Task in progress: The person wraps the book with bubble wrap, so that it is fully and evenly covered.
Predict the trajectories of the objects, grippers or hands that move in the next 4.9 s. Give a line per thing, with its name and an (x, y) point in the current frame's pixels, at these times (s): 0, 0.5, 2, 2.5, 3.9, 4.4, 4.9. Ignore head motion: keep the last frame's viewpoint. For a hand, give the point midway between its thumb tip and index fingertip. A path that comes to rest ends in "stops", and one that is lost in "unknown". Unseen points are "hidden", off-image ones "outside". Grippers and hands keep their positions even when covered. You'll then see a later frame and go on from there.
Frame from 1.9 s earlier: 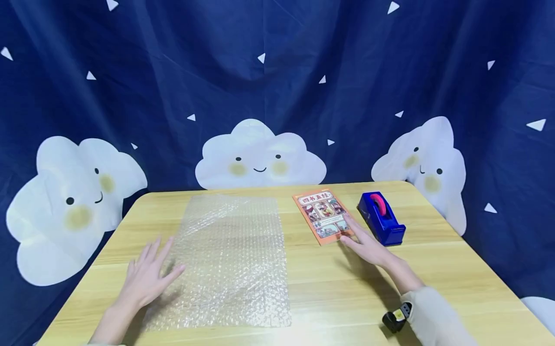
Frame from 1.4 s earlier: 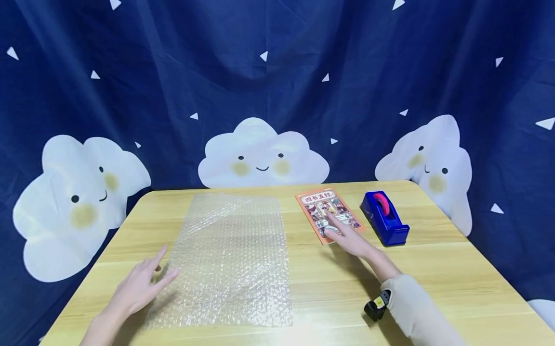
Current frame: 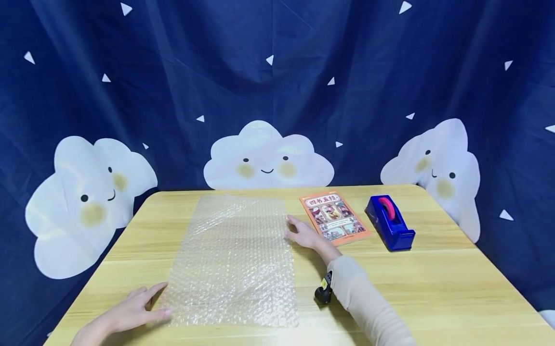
clear bubble wrap sheet: (238, 253) (240, 254) (239, 256) (240, 257) (244, 260) stops
left hand: (164, 299) (169, 297) (167, 291) (167, 289) stops
right hand: (285, 224) (284, 221) (284, 231) (289, 235) (293, 246) stops

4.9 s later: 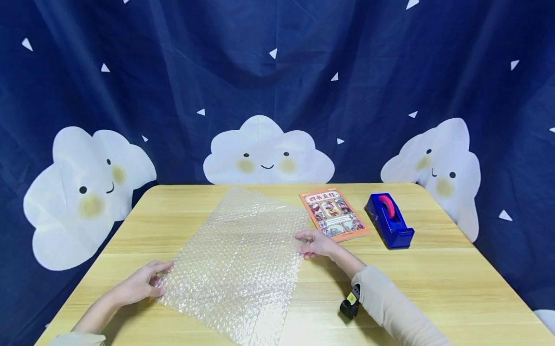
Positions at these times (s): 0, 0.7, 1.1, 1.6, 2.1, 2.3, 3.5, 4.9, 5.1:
left hand: (166, 279) (170, 281) (171, 285) (172, 286) (174, 286) (174, 284) (223, 261) (282, 245) (290, 244)
right hand: (295, 244) (298, 244) (300, 243) (300, 241) (301, 241) (301, 241) (314, 235) (341, 224) (342, 222)

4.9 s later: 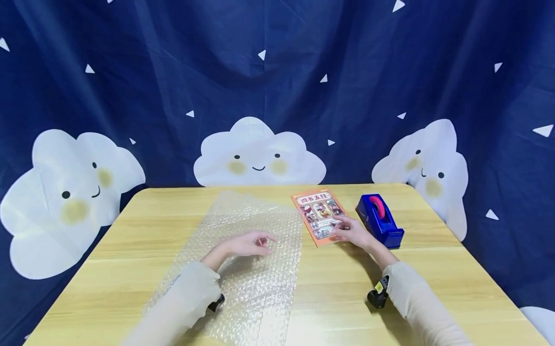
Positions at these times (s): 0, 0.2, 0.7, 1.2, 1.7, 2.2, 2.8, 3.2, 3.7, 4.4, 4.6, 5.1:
left hand: (272, 248) (281, 247) (302, 237) (316, 237) (320, 237) (323, 234) (324, 231) (324, 229) (323, 231) (320, 232) (321, 232) (322, 224)
right hand: (332, 225) (333, 223) (338, 214) (340, 214) (340, 215) (341, 216) (346, 220) (346, 222) (347, 224) stops

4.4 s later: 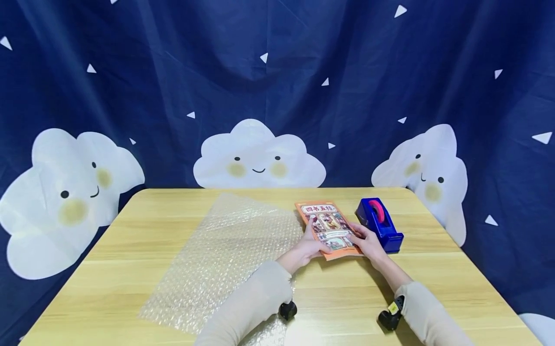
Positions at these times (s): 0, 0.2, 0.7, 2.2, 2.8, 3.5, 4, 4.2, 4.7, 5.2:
orange illustrated book: (328, 229) (329, 229) (334, 223) (318, 227) (304, 228) (292, 234) (277, 238) (270, 240) (256, 242) (250, 245)
left hand: (320, 236) (320, 235) (321, 227) (294, 225) (279, 228) (266, 234) (249, 239) (242, 240) (228, 245) (222, 249)
right hand: (347, 230) (348, 230) (350, 229) (336, 222) (329, 225) (316, 229) (301, 232) (294, 232) (277, 235) (271, 235)

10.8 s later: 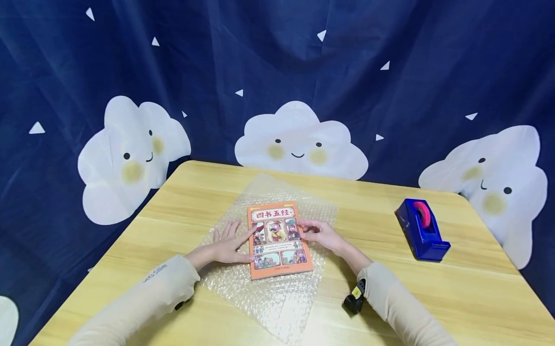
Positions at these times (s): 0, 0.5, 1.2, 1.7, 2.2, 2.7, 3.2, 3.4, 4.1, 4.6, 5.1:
right hand: (298, 231) (299, 235) (303, 252) (307, 285) (302, 297) (299, 278) (295, 257) (296, 263) (287, 261) (287, 257) (282, 217)

